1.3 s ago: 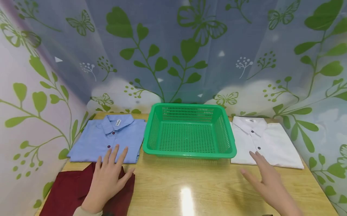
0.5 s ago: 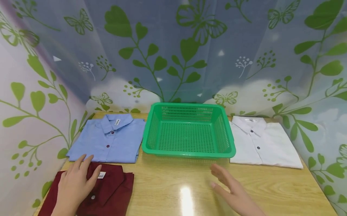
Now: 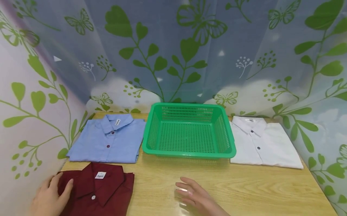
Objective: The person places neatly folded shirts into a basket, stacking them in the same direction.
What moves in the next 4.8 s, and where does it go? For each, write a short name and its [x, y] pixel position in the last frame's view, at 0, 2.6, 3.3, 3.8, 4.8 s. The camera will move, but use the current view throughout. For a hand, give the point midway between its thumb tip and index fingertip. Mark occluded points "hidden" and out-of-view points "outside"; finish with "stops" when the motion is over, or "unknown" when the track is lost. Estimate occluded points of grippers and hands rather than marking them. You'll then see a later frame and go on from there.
folded maroon shirt: [91, 197] [90, 196] [94, 196] [98, 195] [137, 177]
left hand: [73, 172] [68, 190] [74, 186] [79, 185] [111, 163]

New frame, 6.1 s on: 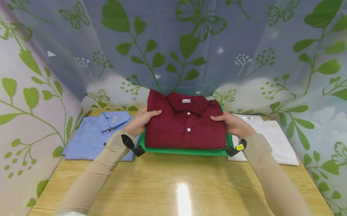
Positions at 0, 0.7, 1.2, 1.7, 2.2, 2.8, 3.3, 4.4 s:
left hand: [163, 111] [166, 119] [164, 121] [161, 118] [166, 117] [165, 115] [161, 114] [171, 110]
right hand: [207, 116] [204, 125] [203, 127] [202, 122] [203, 122] [207, 120] [211, 117] [205, 114]

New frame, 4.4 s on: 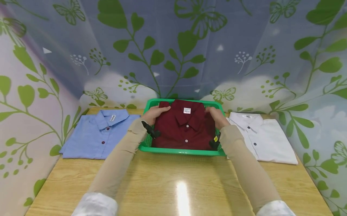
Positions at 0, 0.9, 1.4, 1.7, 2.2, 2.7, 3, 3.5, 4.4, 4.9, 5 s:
left hand: [170, 108] [162, 108] [161, 111] [160, 112] [167, 111] [166, 116] [166, 115] [166, 123] [163, 124] [153, 127] [148, 129]

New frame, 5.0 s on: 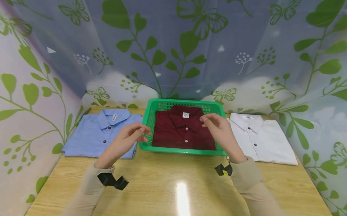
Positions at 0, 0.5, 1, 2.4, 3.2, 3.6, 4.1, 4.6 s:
folded light blue shirt: [105, 134] [105, 134] [105, 134] [106, 135] [103, 146] [101, 159] [97, 181] [97, 182]
left hand: [149, 128] [119, 139] [88, 145] [75, 148] [71, 162] [68, 173] unknown
right hand: [200, 117] [178, 139] [145, 162] [137, 154] [137, 164] [133, 183] [164, 211] [145, 175]

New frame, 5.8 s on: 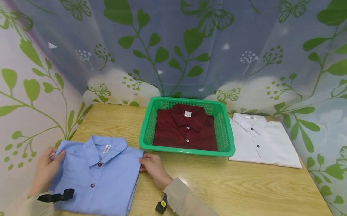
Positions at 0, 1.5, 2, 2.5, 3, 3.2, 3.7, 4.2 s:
folded light blue shirt: [95, 176] [97, 174] [99, 174] [96, 178] [86, 182] [90, 175] [122, 150] [160, 129]
left hand: [70, 150] [74, 167] [82, 169] [82, 164] [64, 159] [65, 155] [92, 135] [130, 116]
right hand: [141, 157] [136, 164] [133, 167] [130, 165] [126, 166] [132, 161] [168, 137] [199, 120]

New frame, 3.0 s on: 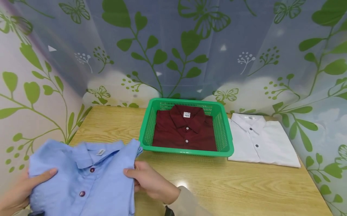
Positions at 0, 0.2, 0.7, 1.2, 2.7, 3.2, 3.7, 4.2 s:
folded light blue shirt: [86, 183] [89, 176] [121, 150] [158, 130] [184, 128] stops
left hand: [64, 161] [65, 156] [91, 136] [129, 117] [158, 116] [166, 120] [165, 119] [178, 115]
right hand: [125, 167] [131, 162] [167, 138] [197, 120] [214, 118] [207, 116] [205, 113] [198, 112]

